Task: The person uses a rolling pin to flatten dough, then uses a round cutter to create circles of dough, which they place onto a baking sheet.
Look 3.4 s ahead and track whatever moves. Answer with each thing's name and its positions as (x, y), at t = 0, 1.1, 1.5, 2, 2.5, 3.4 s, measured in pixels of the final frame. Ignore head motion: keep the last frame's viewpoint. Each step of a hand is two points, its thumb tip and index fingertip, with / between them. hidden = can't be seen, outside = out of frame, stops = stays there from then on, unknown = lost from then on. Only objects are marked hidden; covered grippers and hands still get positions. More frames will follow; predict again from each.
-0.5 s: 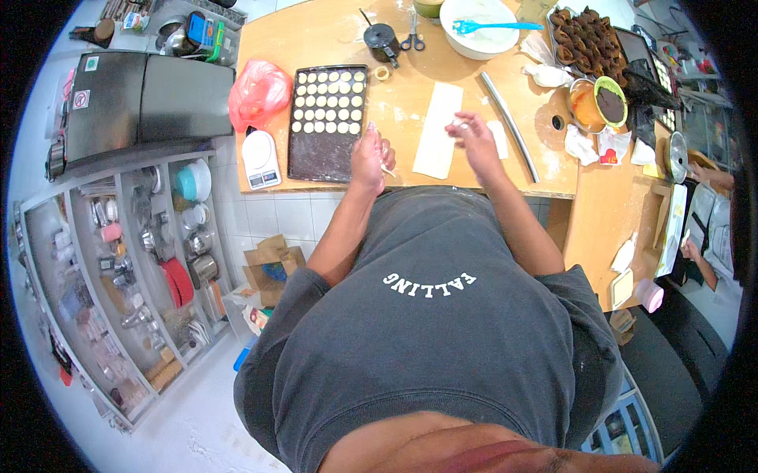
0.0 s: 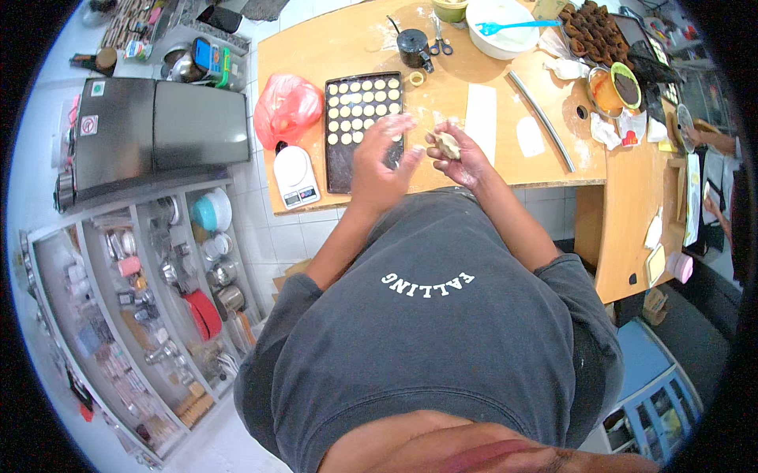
small lump of pale dough: (448, 145) (411, 136) (468, 135) (529, 137) (581, 111) (551, 134)
left hand: (414, 148)/(409, 125) (424, 125)/(417, 120) (504, 113)/(467, 80) (513, 105)/(533, 119) (587, 113)/(578, 108) (527, 97)/(552, 106)
right hand: (453, 120)/(437, 128) (474, 116)/(449, 127) (525, 108)/(525, 131) (580, 109)/(566, 112) (582, 110)/(560, 118) (606, 111)/(591, 98)

